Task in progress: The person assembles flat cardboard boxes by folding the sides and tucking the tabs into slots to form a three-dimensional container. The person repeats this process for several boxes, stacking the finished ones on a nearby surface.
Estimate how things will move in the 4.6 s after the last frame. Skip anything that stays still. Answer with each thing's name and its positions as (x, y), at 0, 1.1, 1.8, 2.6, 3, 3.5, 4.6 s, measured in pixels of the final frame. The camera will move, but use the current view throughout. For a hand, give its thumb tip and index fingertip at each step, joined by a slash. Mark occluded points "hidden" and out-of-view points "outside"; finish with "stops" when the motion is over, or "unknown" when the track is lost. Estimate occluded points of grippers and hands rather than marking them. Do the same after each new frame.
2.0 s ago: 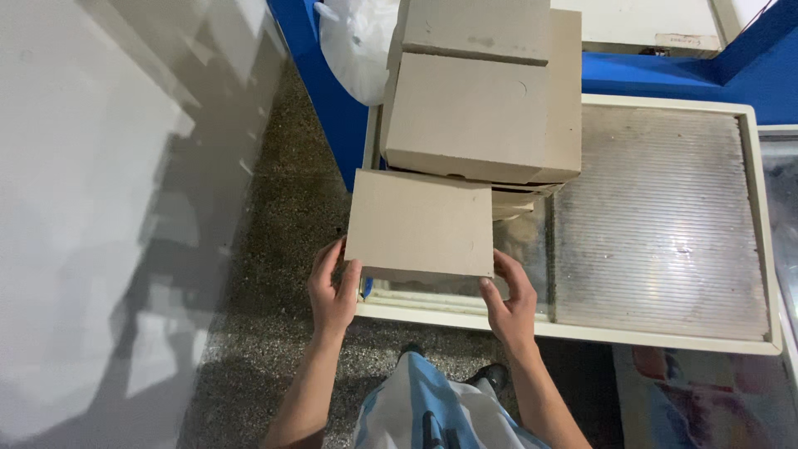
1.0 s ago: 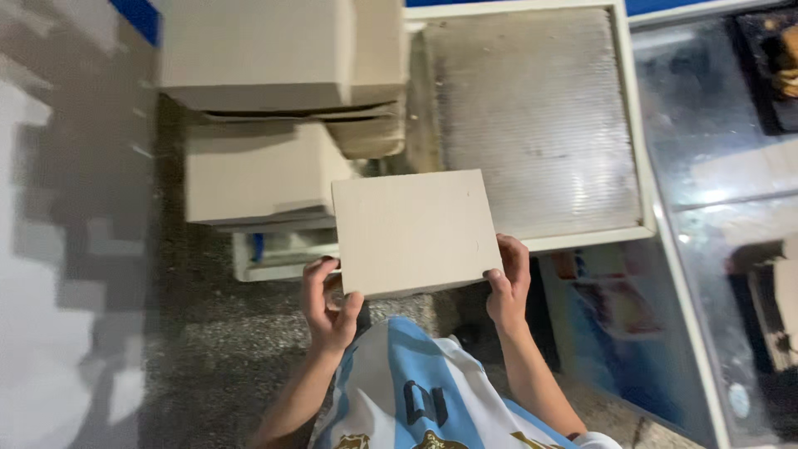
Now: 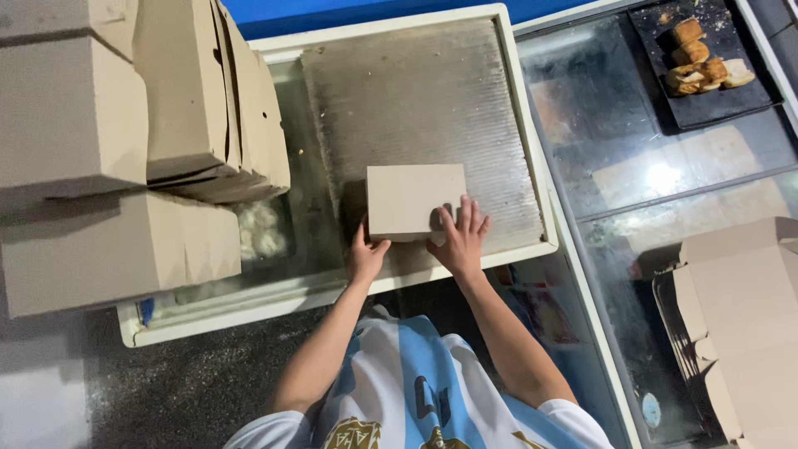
brown cardboard box: (416, 200) (417, 182) (413, 185) (432, 195) (443, 189) (442, 191) (438, 199)
left hand: (391, 238)/(365, 221) (396, 224)/(391, 218) (379, 221)/(358, 209) (351, 203)/(354, 190) (356, 206)/(358, 196) (352, 204)/(347, 192) (385, 260)/(380, 267)
right hand: (429, 245)/(441, 207) (424, 226)/(419, 185) (425, 205)/(428, 164) (497, 166)/(495, 126) (417, 176)/(409, 164) (386, 180)/(387, 180) (412, 255)/(415, 252)

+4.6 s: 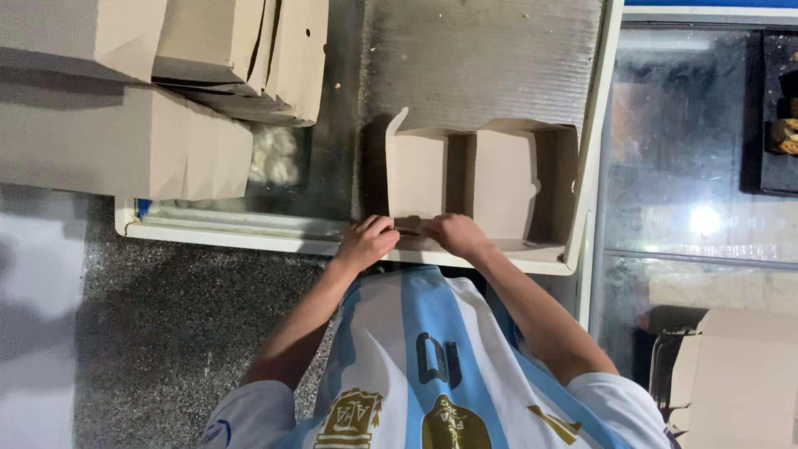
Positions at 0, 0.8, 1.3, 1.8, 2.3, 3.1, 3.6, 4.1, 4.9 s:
brown cardboard box: (474, 187) (487, 187) (495, 185) (486, 184) (481, 185) (484, 187) (486, 190) (482, 194) (478, 198)
left hand: (397, 234)/(390, 239) (396, 235)/(396, 235) (439, 236)/(441, 224) (452, 230)/(441, 234) (459, 231)/(459, 235) (461, 238)/(456, 239) (472, 234)/(459, 242) (460, 243)/(462, 242) (465, 239)/(454, 249)
right hand: (427, 235)/(430, 232) (443, 219)/(443, 218) (466, 231)/(461, 219) (476, 249)/(472, 236) (477, 243)/(475, 242) (488, 245)/(486, 243) (480, 248)/(484, 249) (481, 249)/(479, 244) (471, 254)/(473, 249)

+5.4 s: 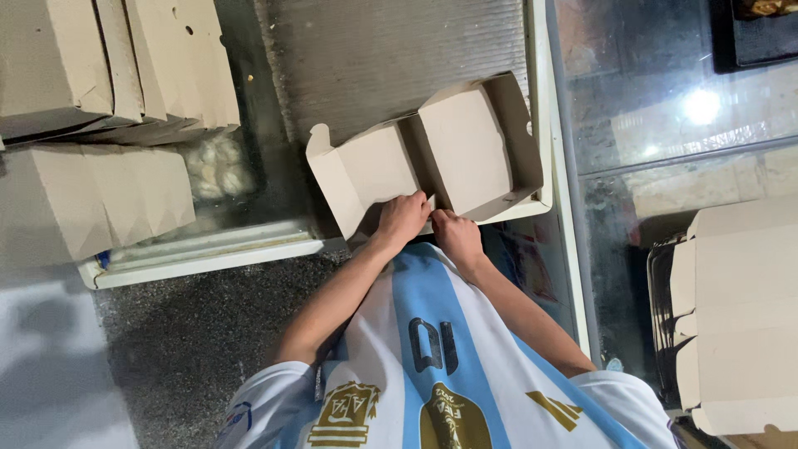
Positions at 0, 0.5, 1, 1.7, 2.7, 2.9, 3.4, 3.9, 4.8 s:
left hand: (428, 203)/(420, 210) (422, 206)/(416, 207) (428, 203)/(413, 207) (389, 132)/(387, 138) (357, 114)/(370, 101) (352, 105)/(363, 83) (377, 132)/(379, 109) (486, 105)/(502, 75) (482, 87)/(485, 83)
right hand: (437, 225)/(438, 222) (443, 219)/(442, 213) (447, 232)/(447, 226) (409, 121)/(412, 118) (430, 112)/(431, 110) (436, 128)/(426, 103) (483, 154)/(488, 125) (522, 88)/(523, 69) (503, 86)/(495, 86)

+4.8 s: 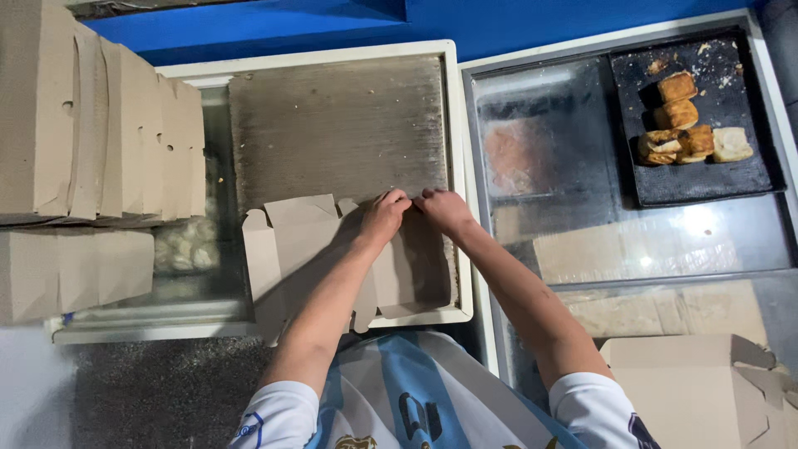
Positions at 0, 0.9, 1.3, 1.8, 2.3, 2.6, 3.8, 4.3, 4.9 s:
brown cardboard box: (349, 262) (350, 271) (350, 268) (346, 265) (344, 261) (347, 263) (367, 265) (414, 245) (521, 207)
left hand: (405, 207)/(409, 204) (423, 242)/(423, 232) (419, 316)/(423, 313) (421, 298)/(416, 300) (415, 290)/(408, 289) (421, 303)/(418, 297) (266, 295)/(253, 286) (306, 213)/(303, 197) (493, 163)/(501, 136)
right hand: (425, 207)/(420, 206) (462, 213)/(466, 202) (436, 300)/(450, 300) (432, 307)/(432, 307) (446, 302)/(455, 306) (443, 296)/(448, 301) (436, 263)/(451, 253) (479, 301)/(488, 298) (544, 281)/(554, 282)

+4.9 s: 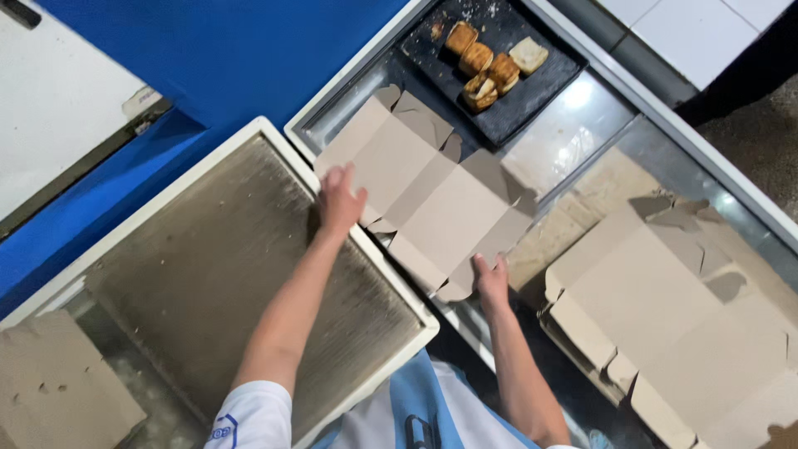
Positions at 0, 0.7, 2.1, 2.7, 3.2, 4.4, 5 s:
brown cardboard box: (426, 193) (406, 164) (398, 159) stops
left hand: (364, 191)/(354, 165) (407, 197)/(380, 156) outside outside outside outside outside
right hand: (474, 252)/(483, 246) (439, 245)/(450, 209) (354, 427)/(371, 417) outside outside outside outside

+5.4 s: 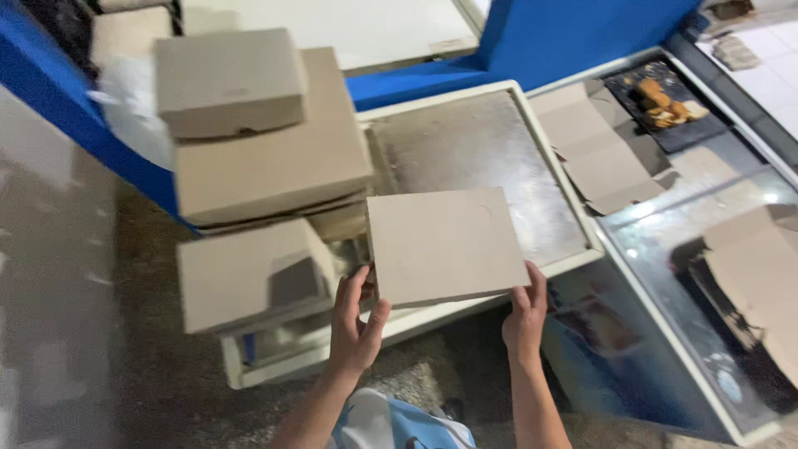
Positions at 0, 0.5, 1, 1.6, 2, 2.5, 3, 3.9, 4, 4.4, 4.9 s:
brown cardboard box: (446, 246) (507, 265) (493, 242) (493, 232) (500, 228) (497, 223) (505, 220) (512, 205) (515, 205) (505, 191) (499, 193)
left hand: (383, 301)/(370, 269) (475, 297)/(454, 280) (468, 267)/(445, 251) (477, 249)/(442, 252) (487, 240)/(453, 248) (469, 248)/(456, 258) (476, 245)/(465, 256) (482, 240)/(456, 235) (486, 233)/(454, 226) (482, 236)/(445, 231) (511, 253)/(489, 247)
right hand: (517, 286)/(523, 265) (550, 297)/(553, 272) (525, 256)/(530, 253) (528, 239)/(530, 243) (534, 231)/(537, 247) (545, 233)/(542, 229) (548, 239)/(545, 209) (552, 226)/(562, 189) (553, 215)/(567, 178) (545, 146)/(541, 135) (511, 153)/(517, 123)

